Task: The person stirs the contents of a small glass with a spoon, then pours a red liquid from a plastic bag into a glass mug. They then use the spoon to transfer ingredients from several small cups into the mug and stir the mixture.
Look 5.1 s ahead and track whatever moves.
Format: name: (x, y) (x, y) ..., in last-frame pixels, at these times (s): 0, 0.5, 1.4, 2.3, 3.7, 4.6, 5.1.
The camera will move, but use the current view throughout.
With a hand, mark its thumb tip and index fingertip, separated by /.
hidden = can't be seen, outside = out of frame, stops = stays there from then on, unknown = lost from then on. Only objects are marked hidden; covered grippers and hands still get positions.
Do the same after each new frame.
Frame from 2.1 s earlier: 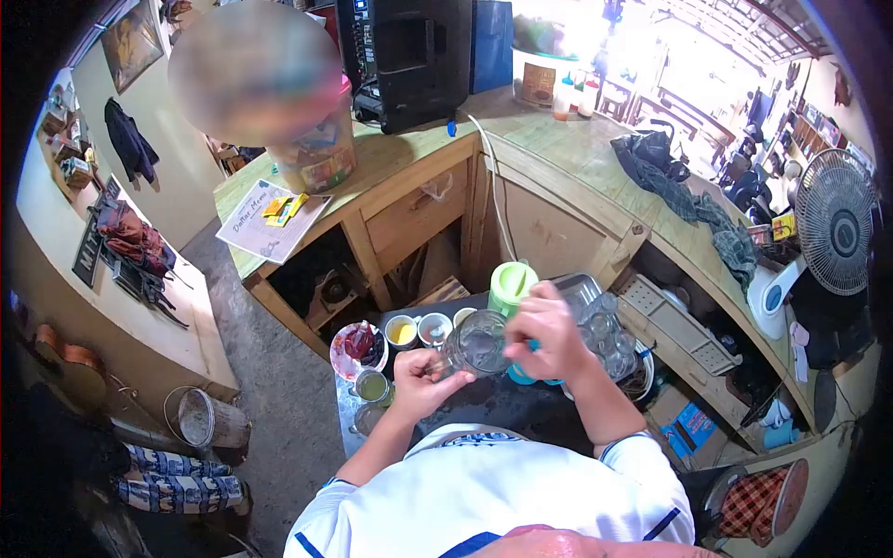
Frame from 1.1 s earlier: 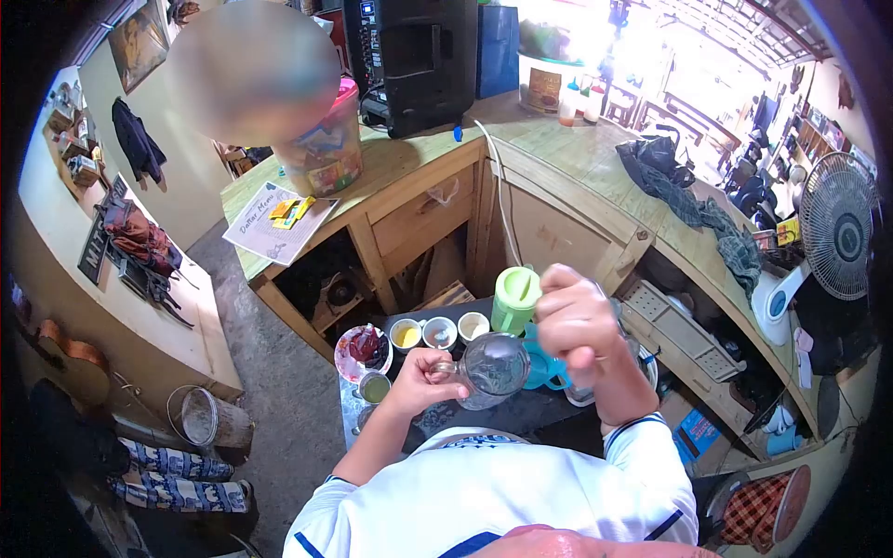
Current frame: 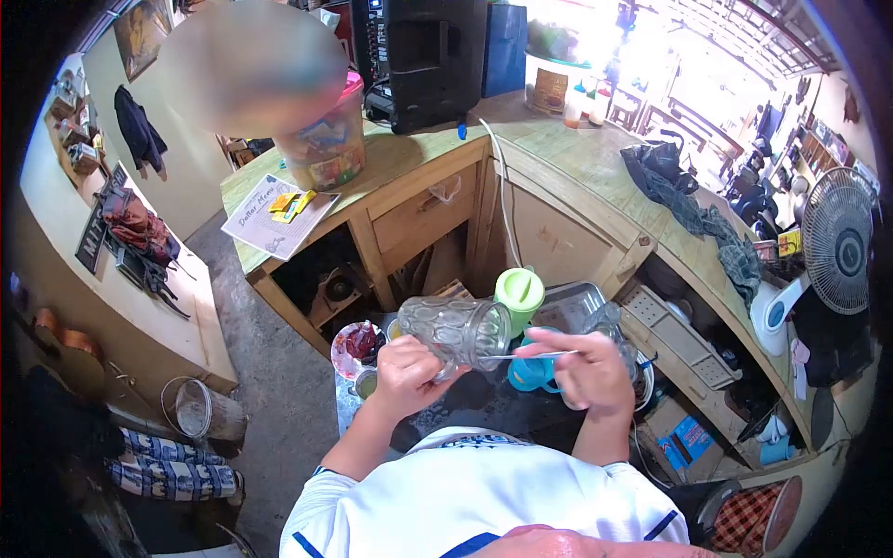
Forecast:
clear glass mug: (455, 332) (447, 322) (455, 331) (457, 348) (463, 350) (435, 313) (445, 321)
metal spoon: (522, 356) (494, 338) (490, 337) (523, 327) (483, 326) (525, 314) (509, 327)
left hand: (464, 368)/(433, 378) (458, 358)/(445, 368) (468, 363)/(444, 374) (444, 363)/(407, 367) (454, 355)/(416, 361) (451, 349)/(433, 365) (459, 355)/(434, 372)
right hand: (545, 366)/(521, 335) (523, 335)/(494, 329) (522, 329)/(507, 324) (513, 327)/(509, 323) (497, 306)/(495, 321) (558, 296)/(532, 307) (533, 317)/(526, 316)

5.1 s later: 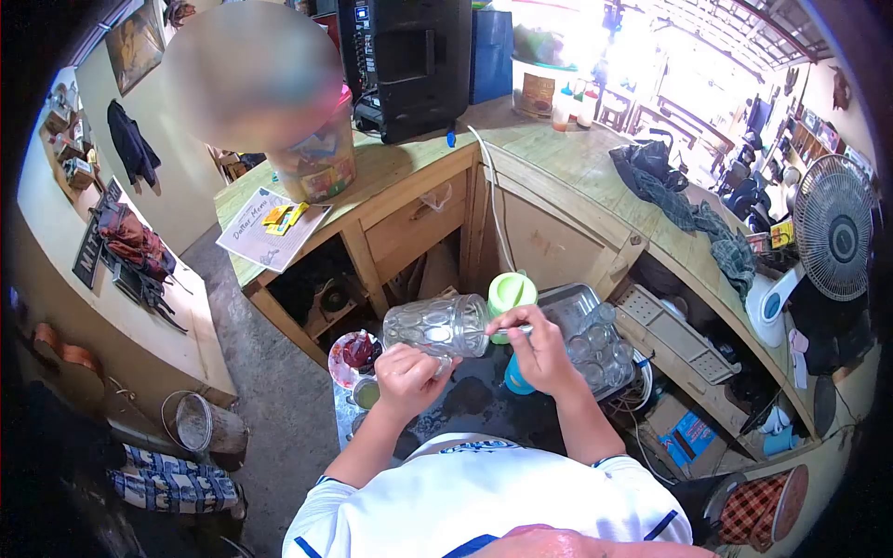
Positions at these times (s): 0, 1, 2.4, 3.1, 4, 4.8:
clear glass mug: (437, 326) (467, 368) stops
metal spoon: (500, 331) (550, 334) (498, 370) (517, 351) (523, 348) (507, 360)
left hand: (452, 360)/(428, 377) (450, 388)/(410, 397) (456, 389)/(419, 400) stops
right hand: (523, 320)/(516, 318) (530, 337)/(528, 319) (503, 382)/(498, 362) (559, 329)/(542, 323) (546, 339)/(530, 340) (543, 333)/(524, 338)

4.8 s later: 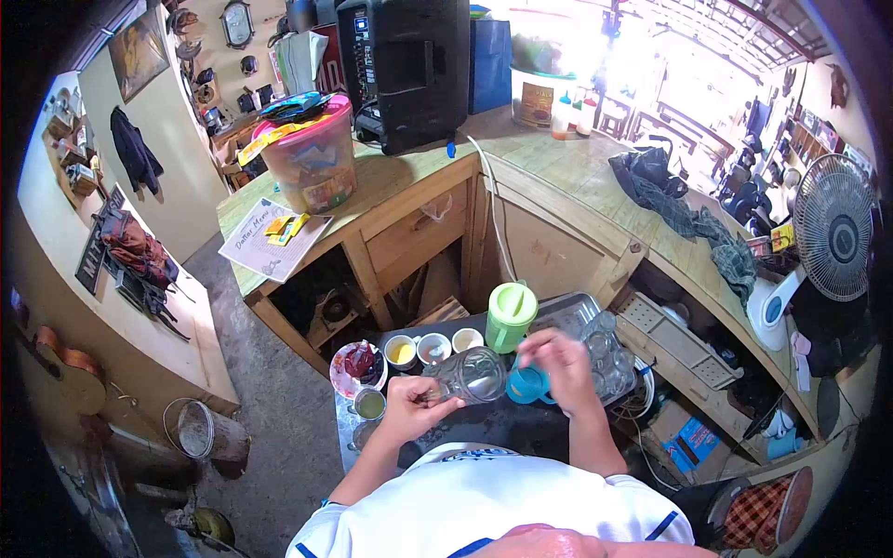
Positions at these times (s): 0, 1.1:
metal spoon: (505, 370) (489, 382)
right hand: (541, 343)/(522, 348) (516, 367)/(507, 369)

